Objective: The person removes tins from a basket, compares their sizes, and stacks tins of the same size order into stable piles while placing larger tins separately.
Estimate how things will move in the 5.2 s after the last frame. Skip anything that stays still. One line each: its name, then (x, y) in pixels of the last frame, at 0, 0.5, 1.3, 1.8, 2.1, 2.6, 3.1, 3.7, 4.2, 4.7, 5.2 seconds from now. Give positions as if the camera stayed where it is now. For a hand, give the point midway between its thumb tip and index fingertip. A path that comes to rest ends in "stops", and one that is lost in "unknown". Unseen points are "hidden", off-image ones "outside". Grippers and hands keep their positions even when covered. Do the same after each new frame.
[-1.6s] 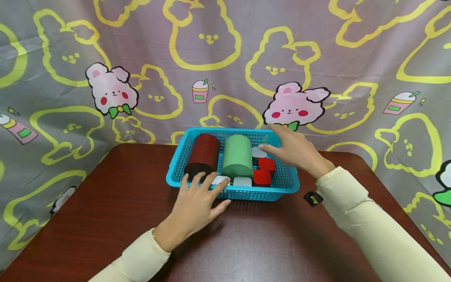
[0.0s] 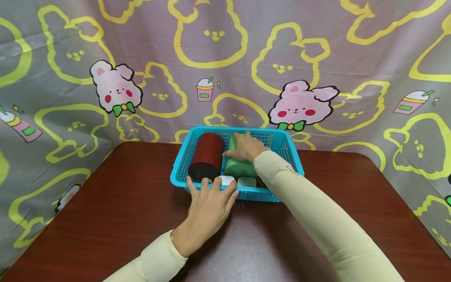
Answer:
green cylindrical tin: (240, 157) (238, 157) (242, 156) (252, 146) (268, 138) (301, 127) (320, 130) (317, 141) (315, 143) stops
right hand: (228, 143) (227, 142) (229, 139) (239, 126) (256, 117) (293, 106) (314, 114) (313, 127) (311, 132) stops

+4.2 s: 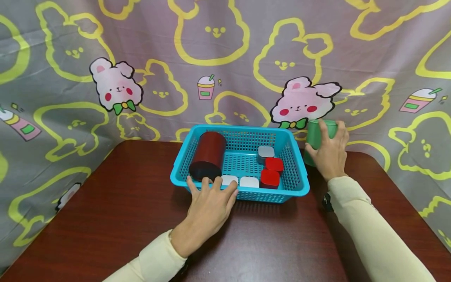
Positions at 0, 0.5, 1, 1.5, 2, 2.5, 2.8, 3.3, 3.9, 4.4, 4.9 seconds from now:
right hand: (314, 131) (315, 134) (316, 134) (317, 135) (318, 135) (320, 131) (319, 128) (304, 118) (280, 111) (265, 117) (260, 130)

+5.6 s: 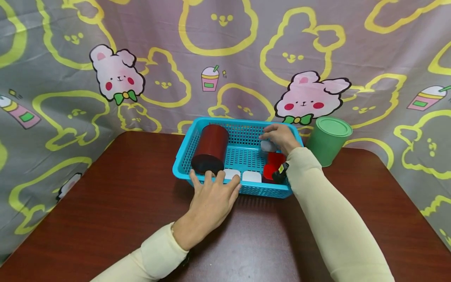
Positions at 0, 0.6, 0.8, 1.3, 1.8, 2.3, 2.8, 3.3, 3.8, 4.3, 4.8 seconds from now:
small silver square tin: (268, 148) (256, 148) (255, 147) (252, 148) (251, 143) (259, 135) (270, 129) (295, 134) (321, 145) (322, 159) (319, 169)
right hand: (262, 133) (255, 142) (252, 144) (249, 145) (248, 140) (256, 133) (268, 127) (293, 132) (319, 142) (321, 158) (318, 168)

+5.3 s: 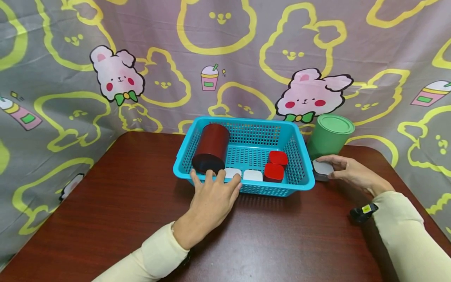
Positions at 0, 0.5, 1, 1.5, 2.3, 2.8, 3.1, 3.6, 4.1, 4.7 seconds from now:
small red square tin: (278, 159) (278, 159) (278, 159) (278, 159) (278, 159) (278, 159) (276, 159) (271, 158) stops
right hand: (322, 169) (321, 169) (327, 163) (317, 152) (282, 147) (270, 150) stops

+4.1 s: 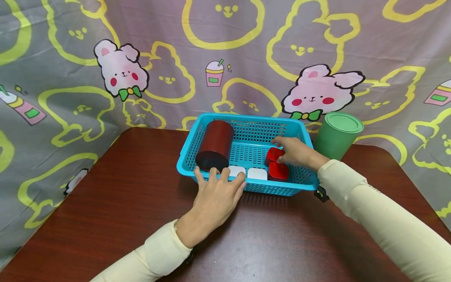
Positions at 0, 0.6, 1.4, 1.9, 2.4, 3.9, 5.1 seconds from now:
small red square tin: (275, 157) (275, 156) (275, 153) (277, 146) (281, 143) (335, 158) (333, 160)
right hand: (274, 152) (273, 151) (272, 149) (272, 145) (280, 140) (337, 155) (336, 158)

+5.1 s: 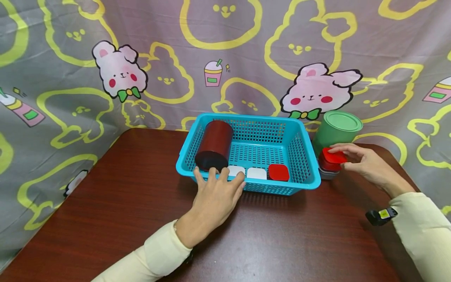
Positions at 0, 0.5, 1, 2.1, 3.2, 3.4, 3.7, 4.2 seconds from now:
small red square tin: (278, 173) (278, 173) (278, 173) (278, 173) (275, 169) (274, 166) (276, 157) (294, 144)
right hand: (335, 157) (337, 152) (310, 147) (272, 164) (271, 167) (271, 163) (273, 155) (292, 142)

